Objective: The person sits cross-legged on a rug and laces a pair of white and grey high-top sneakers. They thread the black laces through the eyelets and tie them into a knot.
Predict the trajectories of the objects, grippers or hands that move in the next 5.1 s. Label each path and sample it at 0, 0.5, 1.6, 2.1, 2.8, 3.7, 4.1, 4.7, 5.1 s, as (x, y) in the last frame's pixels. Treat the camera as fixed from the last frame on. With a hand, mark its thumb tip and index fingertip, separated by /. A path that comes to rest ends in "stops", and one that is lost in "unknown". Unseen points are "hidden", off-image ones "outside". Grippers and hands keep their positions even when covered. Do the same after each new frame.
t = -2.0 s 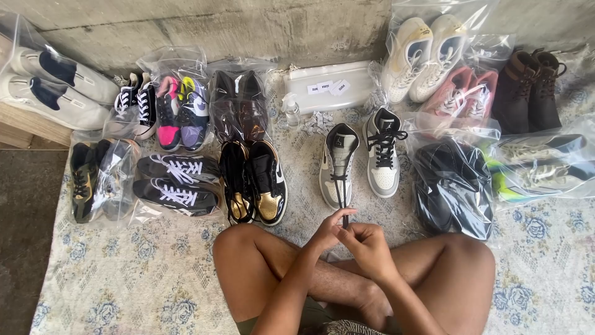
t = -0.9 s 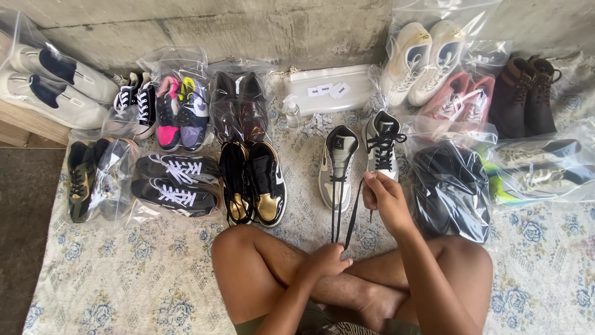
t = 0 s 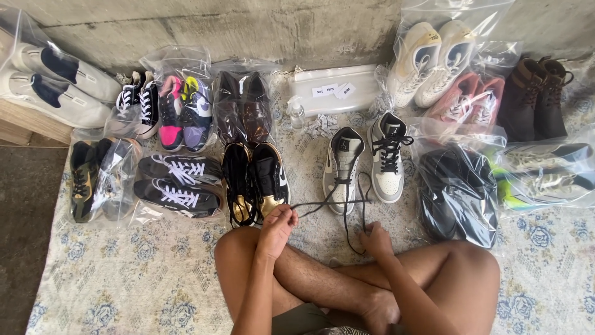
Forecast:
black shoelace: (342, 205) (343, 207) (344, 194) (346, 191) (347, 194) (352, 188) (359, 195) (357, 209) (351, 199)
left hand: (290, 209)/(293, 208) (337, 227)/(334, 218) (308, 209)/(307, 210) (337, 197)/(328, 190) (343, 201)/(340, 207) (307, 253)/(317, 261) outside unknown
right hand: (360, 233)/(369, 229) (360, 234)/(362, 235) (371, 219)/(374, 212) (353, 202)/(359, 199) (358, 194)/(355, 203) (428, 251)/(420, 260) outside outside (359, 183)/(358, 167)

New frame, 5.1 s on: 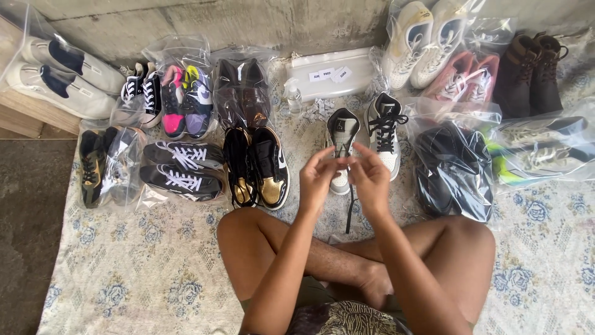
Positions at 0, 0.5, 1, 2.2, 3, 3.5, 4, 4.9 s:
black shoelace: (346, 177) (342, 190) (340, 189) (342, 192) (342, 194) (342, 194) (340, 195) (338, 171)
left hand: (339, 161)/(335, 148) (342, 178)/(334, 172) (342, 178)/(336, 173) (346, 175)/(346, 177) (324, 178)/(319, 174) (340, 172)/(333, 170) (333, 178)/(331, 181) (313, 179)/(315, 175)
right hand: (354, 160)/(352, 145) (346, 177)/(353, 173) (347, 178)/(352, 177) (339, 185)/(336, 185) (358, 181)/(361, 179) (344, 172)/(350, 176) (347, 177)/(346, 182) (359, 184)/(353, 188)

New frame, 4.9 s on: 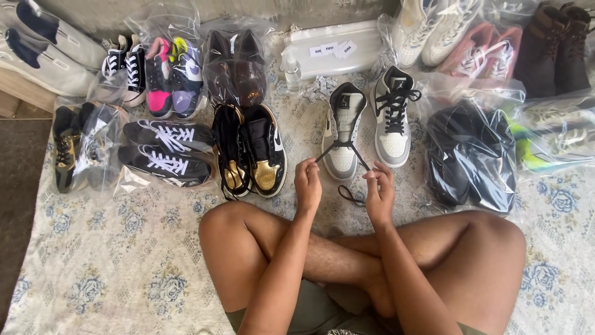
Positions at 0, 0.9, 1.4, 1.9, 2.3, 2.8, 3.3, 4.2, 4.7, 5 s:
black shoelace: (346, 158) (342, 176) (347, 173) (351, 170) (349, 162) (343, 165) (335, 150) (338, 162) (339, 169) (340, 171)
left hand: (316, 167)/(319, 163) (342, 178)/(343, 184) (364, 202)/(363, 202) (348, 171)/(347, 170) (343, 138)/(352, 141) (322, 154)/(336, 165) (263, 134)/(268, 143) (323, 163)/(325, 170) (314, 179)/(316, 172) (342, 167)/(345, 167)
right hand: (371, 173)/(364, 178) (356, 172)/(354, 171) (357, 164)/(360, 161) (370, 155)/(366, 157) (363, 146)/(359, 153) (366, 157)/(364, 167) (400, 158)/(394, 159) (362, 157)/(356, 168) (361, 155)/(359, 159) (351, 166)/(348, 168)

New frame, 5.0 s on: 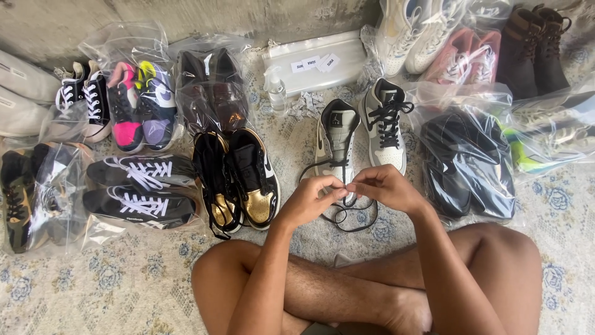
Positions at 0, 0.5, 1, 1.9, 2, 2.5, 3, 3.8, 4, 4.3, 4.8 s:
left hand: (347, 192)/(350, 191) (353, 188)/(350, 192) (355, 202)/(356, 202) (285, 225)/(272, 234) (282, 225)/(276, 232) (287, 206)/(285, 196) (337, 171)/(342, 163) (339, 167)/(346, 161) (341, 167)/(347, 162) (344, 168)/(346, 164) (343, 168)/(342, 166)
right hand: (355, 188)/(351, 190) (353, 180)/(350, 184) (380, 168)/(376, 167) (418, 151)/(414, 153) (418, 150)/(417, 152) (387, 149)/(387, 150) (361, 167)/(358, 161) (356, 165)/(353, 162) (355, 165)/(352, 162) (353, 167)/(352, 164) (349, 161)/(353, 163)

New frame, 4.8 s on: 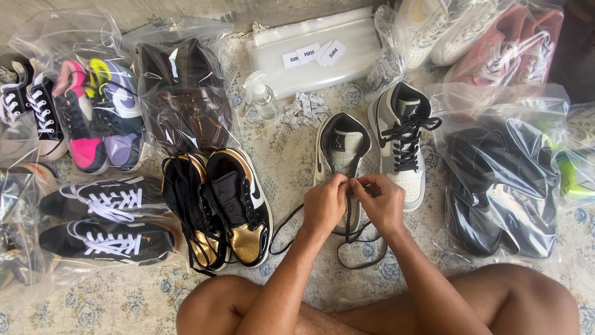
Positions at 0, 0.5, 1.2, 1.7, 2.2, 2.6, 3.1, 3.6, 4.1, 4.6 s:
black shoelace: (351, 223) (351, 226) (347, 235) (350, 266) (358, 276) (347, 230) (327, 194) (325, 201) (351, 215) (350, 212)
left hand: (347, 185)/(346, 181) (324, 183)/(325, 180) (319, 191)/(317, 188) (344, 238)/(348, 252) (335, 294)/(335, 296) (291, 268)/(290, 282) (257, 192)/(257, 214) (231, 192)/(234, 221) (335, 181)/(339, 175) (350, 186)/(339, 194)
right hand: (354, 181)/(360, 181) (355, 182)/(361, 182) (385, 245)/(386, 232) (350, 312)/(354, 282) (413, 281)/(418, 257) (390, 217)/(397, 199) (375, 176)/(373, 181) (366, 180)/(368, 180) (363, 182)/(363, 188) (359, 182)/(359, 190)

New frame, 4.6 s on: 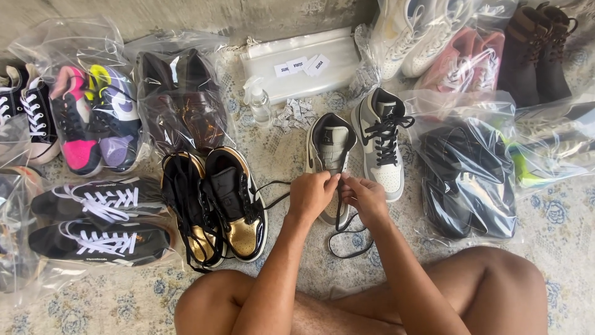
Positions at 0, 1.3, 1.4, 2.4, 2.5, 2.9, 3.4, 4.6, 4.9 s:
black shoelace: (338, 203) (339, 204) (339, 205) (337, 194) (337, 194) (336, 194) (339, 204) (377, 215) (372, 202)
left hand: (338, 177)/(328, 186) (329, 180)/(325, 183) (327, 180)/(323, 183) (315, 182)/(311, 184) (313, 181)/(309, 184) (310, 174)/(308, 172) (335, 188)/(329, 185) (383, 243)/(379, 231) (317, 203)/(314, 180)
right hand: (345, 175)/(345, 183) (347, 180)/(342, 183) (347, 181)/(343, 184) (350, 180)/(345, 183) (349, 180)/(345, 183) (349, 181)/(344, 184) (344, 181)/(340, 184) (486, 241)/(430, 219) (519, 253)/(456, 208)

